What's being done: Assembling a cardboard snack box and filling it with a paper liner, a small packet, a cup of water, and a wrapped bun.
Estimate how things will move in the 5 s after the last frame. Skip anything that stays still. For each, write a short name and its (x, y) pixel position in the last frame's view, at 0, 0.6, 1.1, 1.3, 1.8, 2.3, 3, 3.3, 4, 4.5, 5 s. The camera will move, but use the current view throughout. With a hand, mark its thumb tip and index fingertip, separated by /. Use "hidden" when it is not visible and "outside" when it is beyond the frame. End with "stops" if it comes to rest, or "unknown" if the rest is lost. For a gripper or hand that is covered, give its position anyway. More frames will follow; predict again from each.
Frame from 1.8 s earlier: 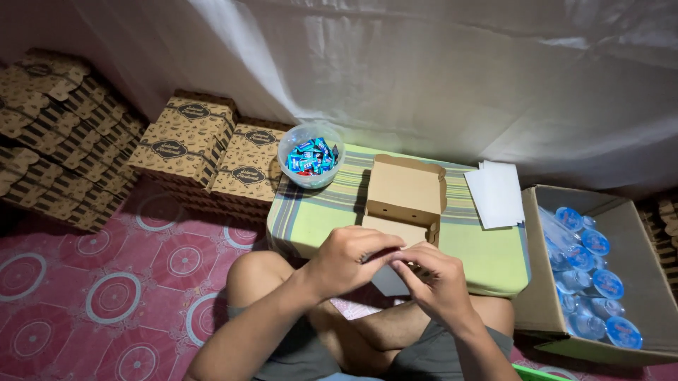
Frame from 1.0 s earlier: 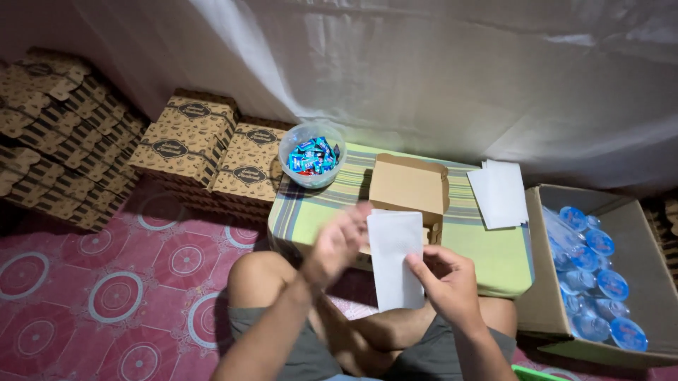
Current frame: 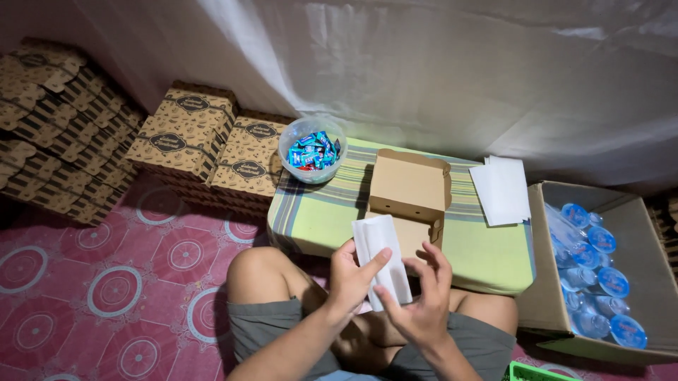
white paper liner: (381, 261) (378, 256) (380, 255) (381, 258) (403, 232) (402, 236) (407, 238) (410, 239) (408, 241) (406, 246) (402, 242)
left hand: (385, 255)/(380, 246) (351, 252)/(374, 240) (361, 252)/(378, 245) (368, 254)/(377, 249) (377, 248)/(357, 226) (384, 228)/(386, 211) (394, 204)/(405, 197) (410, 206)/(419, 200) (415, 209)/(422, 200) (437, 214)/(450, 203) (418, 201)/(428, 197)
right hand: (380, 287)/(404, 260) (379, 287)/(384, 275) (382, 282)/(390, 265) (398, 276)/(403, 269) (425, 217)/(423, 209) (415, 216)/(416, 212) (371, 277)/(390, 257) (374, 278)/(389, 259) (378, 281)/(383, 261) (374, 285)/(385, 266) (378, 283)/(389, 264)

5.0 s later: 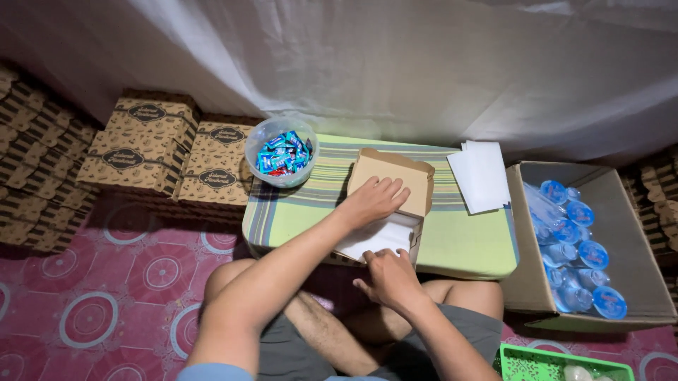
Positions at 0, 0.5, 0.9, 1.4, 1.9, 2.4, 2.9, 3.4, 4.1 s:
left hand: (395, 193)/(404, 188) (355, 241)/(366, 230) (361, 236)/(371, 223) (369, 195)/(378, 194) (374, 192)/(374, 192) (387, 194)/(385, 193) (391, 193)/(393, 190) (403, 202)/(415, 196) (392, 209)/(410, 197)
right hand: (360, 281)/(370, 260) (369, 284)/(378, 271) (358, 289)/(377, 256) (411, 211)/(408, 201) (349, 261)/(368, 239) (332, 275)/(364, 244) (333, 281)/(365, 253) (335, 286)/(364, 255) (336, 287)/(365, 259)

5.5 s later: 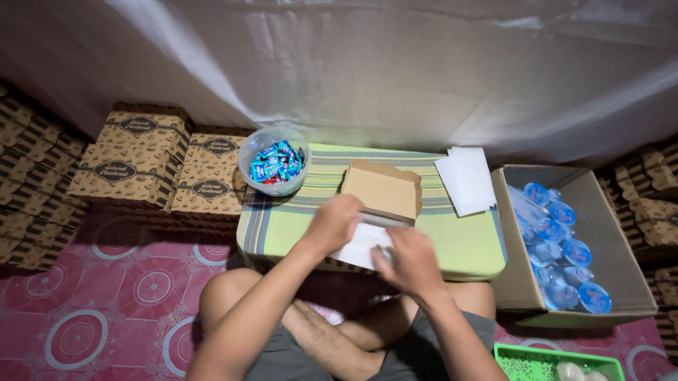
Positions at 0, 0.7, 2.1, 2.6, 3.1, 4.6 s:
white paper liner: (362, 243) (370, 238) (379, 238) stops
sealed water cup with blue lid: hidden hidden hidden hidden (563, 254) (398, 240)
left hand: (357, 224)/(358, 210) (359, 195)/(375, 186) unknown
right hand: (373, 255)/(387, 231) (400, 217)/(400, 204) (539, 277)/(542, 251) (526, 266)/(535, 255) (588, 261)/(585, 260) (381, 232)/(411, 214)

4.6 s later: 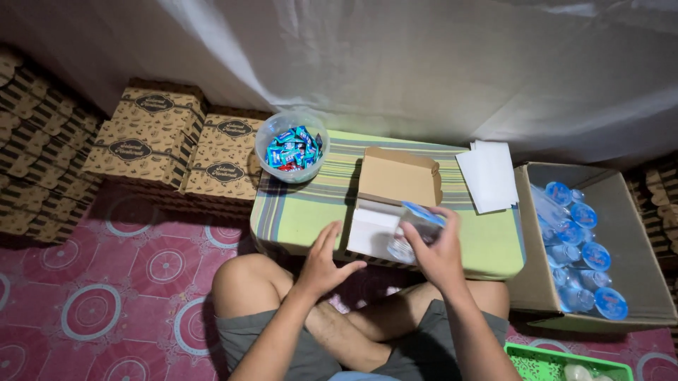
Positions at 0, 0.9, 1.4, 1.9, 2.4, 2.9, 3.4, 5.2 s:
sealed water cup with blue lid: (415, 232) (366, 229) (368, 226) (378, 227) stops
small clear straw packet: hidden hidden hidden hidden (544, 212) (577, 212) (397, 208) hidden
left hand: (365, 265)/(341, 223) (363, 259)/(346, 232) (361, 262)/(346, 230) (365, 267)/(345, 227) (356, 270)/(338, 230) (364, 264)/(346, 228) (364, 257)/(351, 228) (370, 258)/(364, 227)
right hand: (401, 223)/(431, 207) (367, 237)/(376, 212) (374, 240)/(389, 204) (581, 225)/(586, 222) (541, 222)/(542, 222) (584, 214)/(582, 207) (420, 220)/(414, 209) outside

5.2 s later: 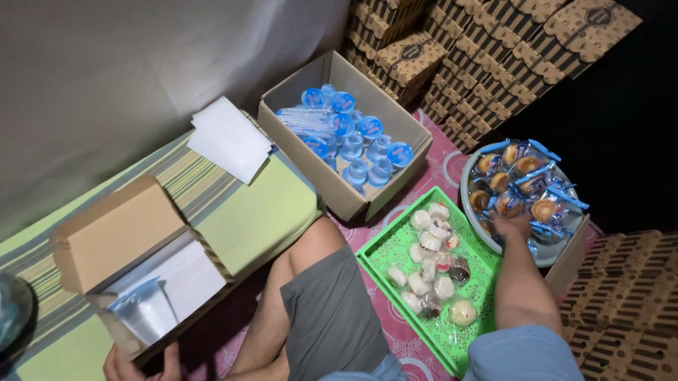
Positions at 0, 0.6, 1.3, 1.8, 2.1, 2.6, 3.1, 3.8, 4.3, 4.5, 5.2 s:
vanilla bun in blue wrapper: (547, 212) (547, 186) (536, 179) (264, 344) outside outside outside outside outside outside outside
right hand: (492, 214)/(522, 215) (527, 183)/(533, 169) (565, 178)/(572, 186) (277, 323)/(269, 316) (254, 367)/(240, 341) (262, 364)/(253, 361) (268, 353)/(266, 347) (263, 360)/(262, 353) (264, 364)/(263, 362) (266, 356)/(258, 347) (265, 357)/(265, 359)

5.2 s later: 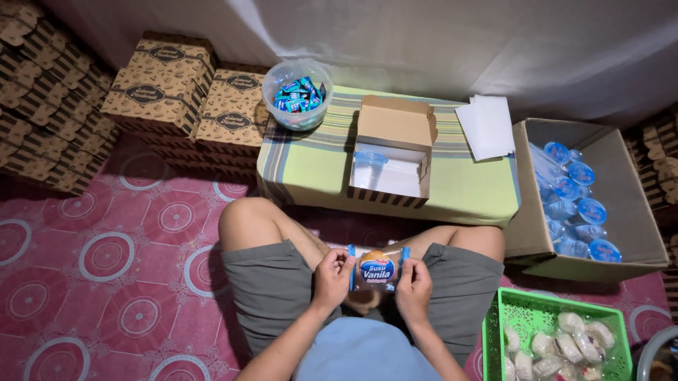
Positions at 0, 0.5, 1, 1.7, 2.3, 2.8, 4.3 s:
vanilla bun in blue wrapper: (376, 270) (375, 267) (388, 253) (404, 170) (405, 172) (402, 177) (412, 177)
left hand: (353, 260)/(352, 259) (351, 258)/(351, 254) (364, 242)/(361, 238) (385, 157)/(377, 138) (396, 182)/(399, 159) (393, 193)/(396, 166) (371, 212)/(351, 191)
right hand: (406, 263)/(400, 266) (403, 262)/(400, 261) (418, 251)/(417, 250) (429, 160)/(435, 169) (416, 183)/(418, 158) (415, 192)/(415, 169) (501, 238)/(509, 229)

